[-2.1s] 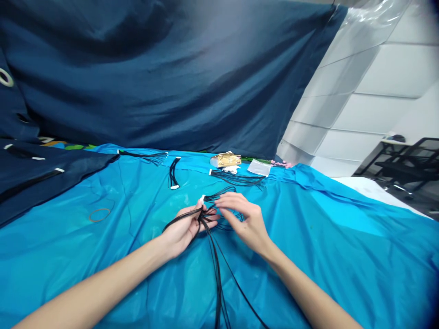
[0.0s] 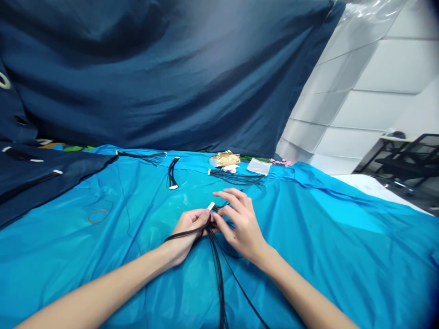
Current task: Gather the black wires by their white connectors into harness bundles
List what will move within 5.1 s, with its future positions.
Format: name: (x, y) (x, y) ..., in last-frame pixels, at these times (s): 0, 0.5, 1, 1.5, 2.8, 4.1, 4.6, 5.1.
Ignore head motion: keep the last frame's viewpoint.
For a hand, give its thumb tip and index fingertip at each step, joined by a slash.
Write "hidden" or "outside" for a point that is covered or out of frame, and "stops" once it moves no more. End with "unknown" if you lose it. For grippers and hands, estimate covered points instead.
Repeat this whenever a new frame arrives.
black wire bundle with white connector: (209, 224) (209, 225) (206, 219) (196, 206) (202, 212) stops
left hand: (213, 210)/(220, 220) (215, 214)/(218, 226) (207, 207)/(212, 212) (192, 194)/(195, 198) (202, 202)/(203, 204) stops
right hand: (217, 215)/(218, 219) (218, 216)/(219, 224) (216, 216)/(211, 211) (222, 212)/(225, 214) (211, 222)/(205, 226) (211, 222)/(204, 222) (209, 221)/(205, 219) (217, 212)/(209, 212)

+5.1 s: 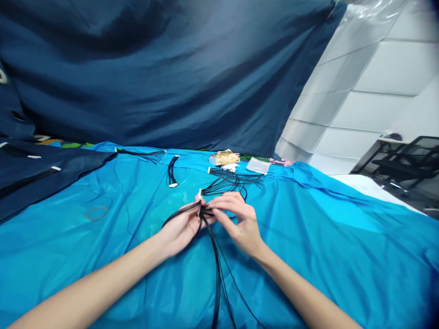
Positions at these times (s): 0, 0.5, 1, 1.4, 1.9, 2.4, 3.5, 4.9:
black wire bundle with white connector: (204, 211) (203, 211) (206, 214) (206, 215) (206, 215) (206, 216) (210, 222) (203, 216)
left hand: (201, 201)/(204, 202) (202, 200)/(205, 206) (205, 202)/(210, 211) (206, 202)/(210, 212) (205, 202)/(210, 211) (205, 202)/(210, 211) (214, 209)/(221, 218) (205, 207)/(206, 211)
right hand: (216, 210)/(209, 210) (250, 194)/(247, 183) (222, 211)/(221, 211) (221, 210)/(221, 212) (221, 212)/(221, 213) (220, 212)/(220, 213) (218, 214)/(214, 218) (208, 230)/(204, 230)

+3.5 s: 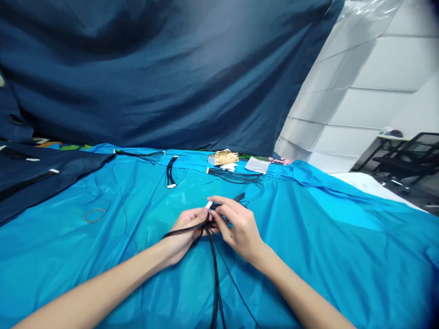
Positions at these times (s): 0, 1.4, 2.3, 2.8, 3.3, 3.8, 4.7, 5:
black wire bundle with white connector: (208, 223) (202, 217) stops
left hand: (212, 210)/(219, 219) (203, 208)/(205, 212) (201, 204)/(205, 211) stops
right hand: (216, 215)/(212, 219) (207, 231)/(202, 232) (249, 185)/(246, 177) (221, 210)/(222, 219) (219, 209)/(219, 219) (219, 210)/(219, 219) (219, 211)/(215, 218) (217, 213)/(214, 218)

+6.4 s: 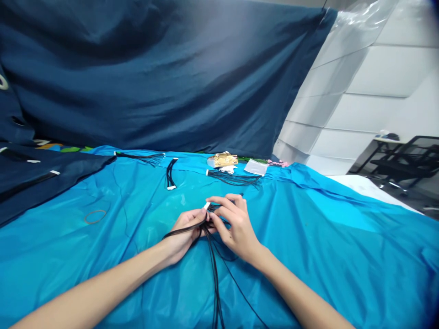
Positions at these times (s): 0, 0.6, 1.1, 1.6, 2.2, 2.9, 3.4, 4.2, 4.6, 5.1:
black wire bundle with white connector: (206, 224) (191, 203) (192, 205) (192, 207) (197, 211) (201, 214) (202, 217) (202, 215) (193, 208) (196, 211)
left hand: (208, 210)/(215, 218) (186, 192)/(190, 195) (188, 195)/(191, 197) (189, 194)/(191, 198) (197, 200)/(200, 206) (200, 202)/(205, 210) (202, 204)/(206, 214) (202, 204)/(207, 210) (191, 195)/(194, 199) (195, 200)/(198, 203)
right hand: (213, 215)/(212, 222) (213, 219)/(216, 216) (221, 209)/(215, 208) (212, 227)/(202, 229) (238, 198)/(234, 191) (217, 212)/(216, 213) (216, 213)/(214, 216) (214, 215)/(208, 209) (220, 211)/(224, 212) (206, 227)/(197, 227)

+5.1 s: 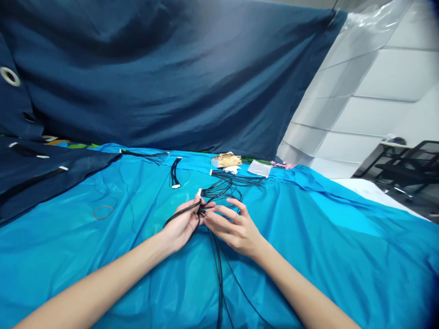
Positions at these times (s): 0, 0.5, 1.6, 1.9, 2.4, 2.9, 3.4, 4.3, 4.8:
black wire bundle with white connector: (202, 209) (206, 214) (204, 214) (206, 212) (209, 214) (209, 215) (209, 216) (210, 220) (198, 203)
left hand: (202, 198)/(204, 202) (206, 204)/(209, 209) (205, 202)/(208, 207) (207, 201)/(211, 208) (207, 202)/(211, 211) (208, 203)/(211, 212) (208, 203)/(212, 212) (214, 208)/(218, 218) (197, 193)/(199, 196)
right hand: (213, 225)/(204, 224) (215, 230)/(204, 229) (255, 187)/(252, 177) (226, 207)/(224, 213) (222, 210)/(221, 217) (223, 210)/(218, 214) (222, 210)/(220, 216) (220, 213)/(218, 219) (219, 220)/(219, 215)

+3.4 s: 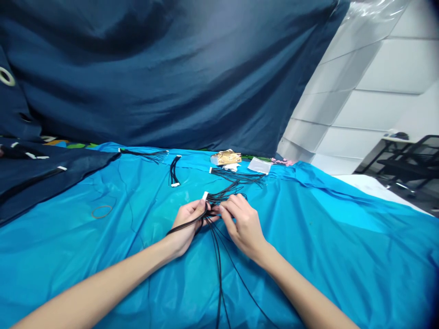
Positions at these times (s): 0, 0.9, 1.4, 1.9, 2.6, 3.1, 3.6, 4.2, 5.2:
black wire bundle with white connector: (208, 214) (209, 218) (197, 201) (196, 202) (202, 207) stops
left hand: (207, 201)/(211, 210) (213, 206)/(217, 215) (195, 191)/(198, 194) (194, 191)/(197, 193) (200, 196)/(203, 200) stops
right hand: (221, 208)/(219, 214) (219, 211)/(217, 217) (218, 217)/(218, 213) (222, 211)/(216, 210) (207, 227)/(203, 226) (207, 233)/(198, 228) (212, 230)/(202, 223) (211, 230)/(200, 226) (210, 231)/(200, 227)

